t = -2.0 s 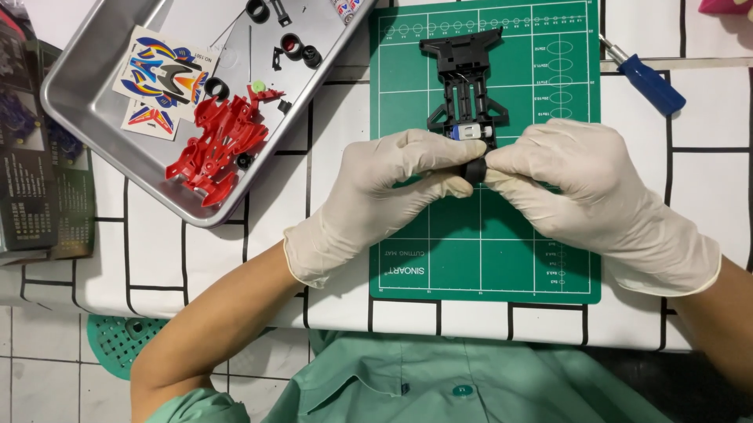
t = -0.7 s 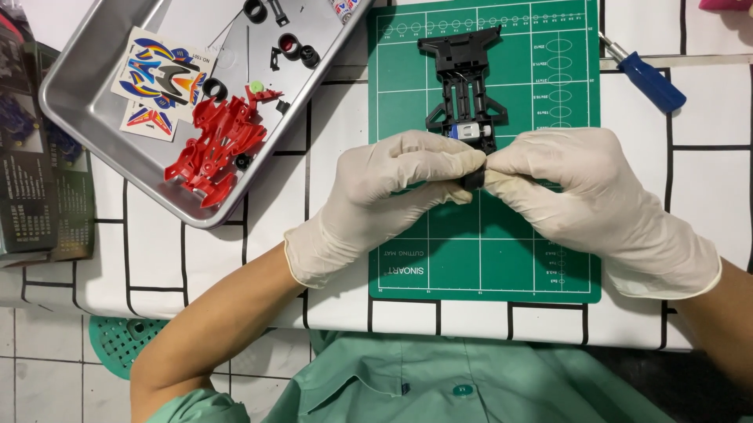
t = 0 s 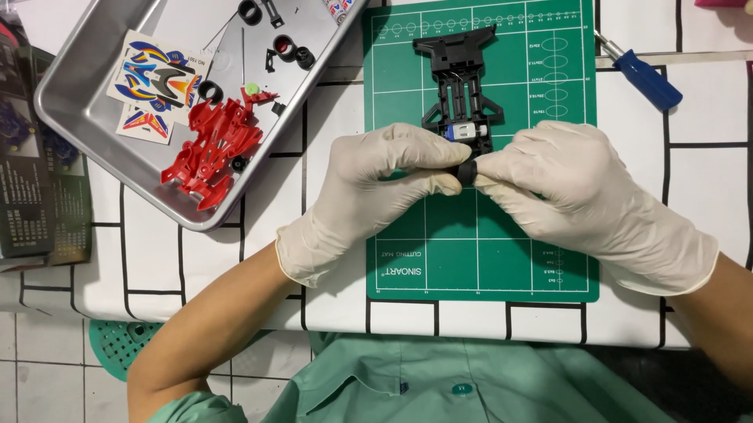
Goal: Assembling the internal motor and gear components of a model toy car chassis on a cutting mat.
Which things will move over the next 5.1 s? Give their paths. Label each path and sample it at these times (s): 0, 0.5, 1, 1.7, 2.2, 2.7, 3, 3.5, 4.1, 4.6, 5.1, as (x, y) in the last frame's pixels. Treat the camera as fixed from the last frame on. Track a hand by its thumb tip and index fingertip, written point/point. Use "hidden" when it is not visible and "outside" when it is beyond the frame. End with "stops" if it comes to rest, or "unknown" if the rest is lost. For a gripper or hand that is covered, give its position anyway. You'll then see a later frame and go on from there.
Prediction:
black wheel on metal axle: (467, 173) (471, 171) (471, 174) (465, 183) (466, 184) (469, 165) (468, 166) (464, 178) (470, 166) (469, 157) (466, 159)
left hand: (460, 193)/(456, 152) (462, 190)/(465, 158) (458, 187)/(464, 162) (452, 194)/(454, 181) (458, 193)/(458, 178) (465, 194)/(464, 154) (465, 203)/(470, 137) (460, 193)/(468, 156) (459, 183)/(472, 143) (460, 182)/(466, 137) (458, 185)/(456, 154)

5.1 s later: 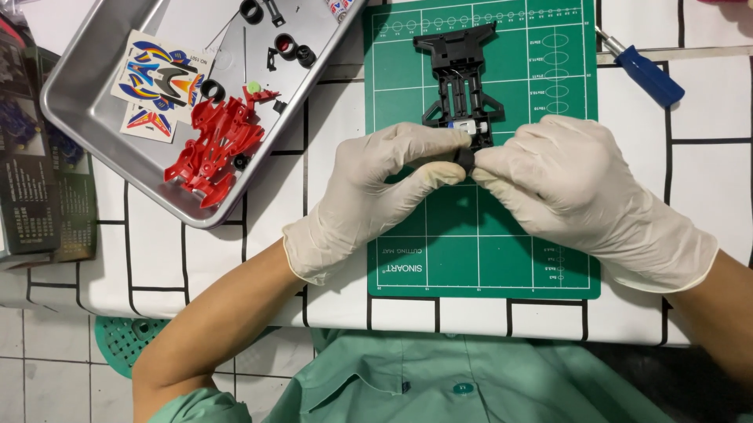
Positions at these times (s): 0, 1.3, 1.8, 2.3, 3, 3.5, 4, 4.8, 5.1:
black wheel on metal axle: (465, 159) (472, 161) (469, 163) (445, 148) (492, 128) (525, 113) (536, 97) (560, 93) (558, 95)
left hand: (456, 185)/(454, 153) (459, 182)/(461, 143) (463, 187)/(466, 144) (448, 161)/(462, 128) (464, 185)/(457, 102) (372, 86)/(370, 60) (252, 84)/(264, 84) (232, 98)/(257, 92) (242, 79)/(249, 82)
right hand: (472, 169)/(479, 167) (479, 174)/(481, 163) (475, 181)/(477, 172) (481, 162)/(482, 161) (455, 174)/(449, 144) (515, 112)/(499, 103) (514, 99)/(516, 86) (544, 92)/(537, 96) (541, 95)/(533, 95)

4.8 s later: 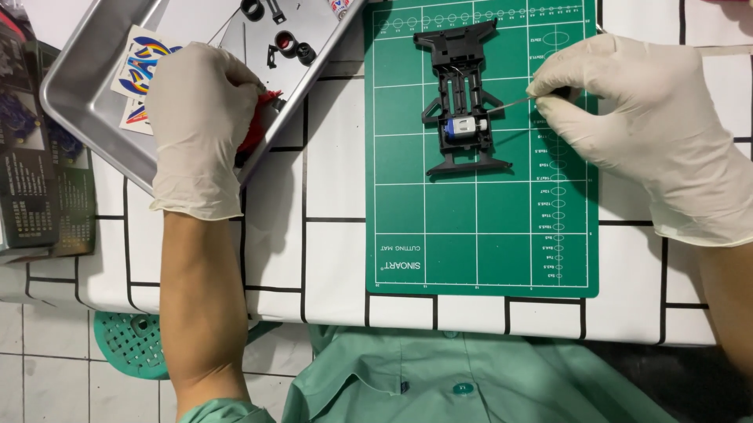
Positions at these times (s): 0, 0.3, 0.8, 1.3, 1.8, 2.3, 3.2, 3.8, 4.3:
small light green gear: hidden (256, 75) hidden hidden hidden hidden hidden hidden (479, 142)
left hand: (232, 95)/(257, 89) (242, 77)/(249, 79) (456, 130)/(470, 119) (466, 125)/(486, 122) (473, 122)/(490, 129) (454, 121)/(501, 115) (469, 133)/(491, 128) (477, 133)/(494, 130) (468, 137)/(429, 64)
right hand: (544, 92)/(537, 95) (541, 94)/(533, 95) (550, 117)/(544, 112) (552, 126)/(534, 118) (547, 129)/(532, 121) (546, 128)/(532, 120) (542, 131)/(527, 123) (542, 131)/(527, 123) (533, 134)/(516, 125)

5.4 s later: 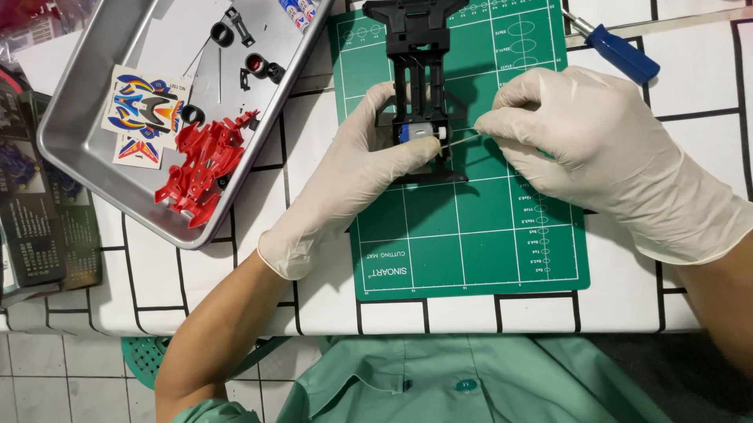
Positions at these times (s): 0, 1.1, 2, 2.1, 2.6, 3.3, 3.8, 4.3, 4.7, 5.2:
black toy car chassis with motor: (420, 88) (417, 86) (417, 86) (417, 87) (415, 81) (406, 80) (409, 80) (413, 83) stops
left hand: (436, 143)/(428, 96) (438, 147)/(419, 92) (441, 148)/(415, 85) (439, 147)/(413, 85) (433, 137)/(412, 77) (435, 141)/(407, 86) (434, 142)/(410, 86) (436, 145)/(412, 85) (438, 147)/(414, 87) (438, 148)/(417, 90)
right hand: (504, 122)/(481, 125) (481, 141)/(465, 131) (463, 143)/(457, 137) (461, 143)/(455, 137) (461, 136)/(456, 130) (470, 130)/(468, 127) (467, 133)/(459, 131) (468, 144)/(458, 137) (467, 147)/(457, 139) (464, 149)/(452, 140)

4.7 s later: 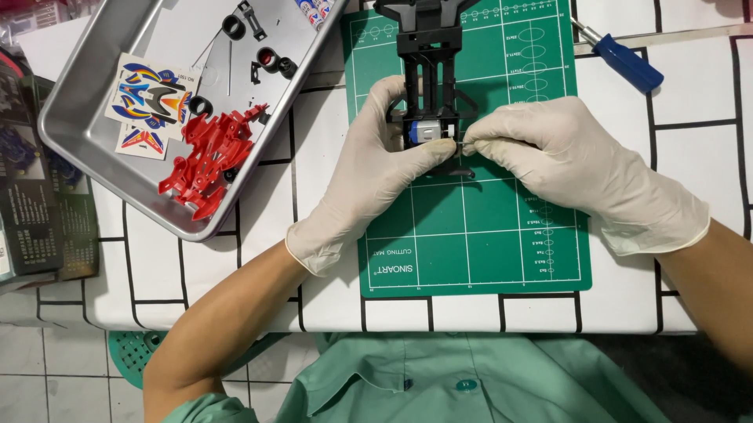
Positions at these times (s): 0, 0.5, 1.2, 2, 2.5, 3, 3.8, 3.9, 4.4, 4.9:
right hand: (477, 148)/(467, 139) (474, 150)/(463, 141) (475, 145)/(465, 142) (474, 144)/(461, 142) (470, 142)/(462, 140) (483, 133)/(479, 128) (478, 133)/(475, 137) (480, 131)/(474, 137) (476, 133)/(471, 136) (470, 137)/(468, 140)

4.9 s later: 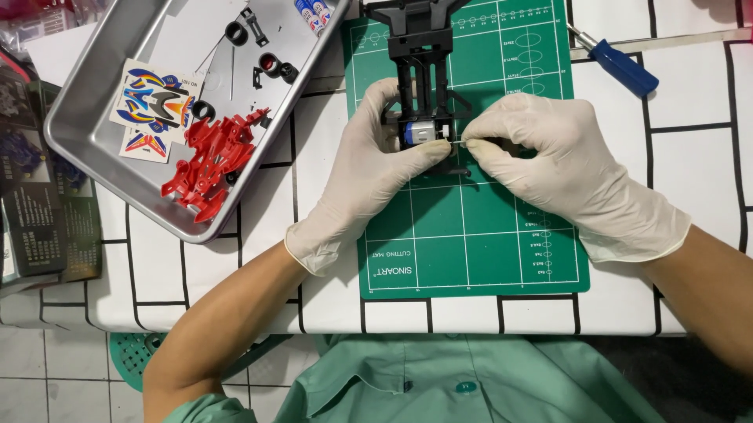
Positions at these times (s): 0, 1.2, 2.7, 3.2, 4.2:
right hand: (467, 139)/(465, 141) (472, 153)/(463, 131) (466, 157)/(470, 122) stops

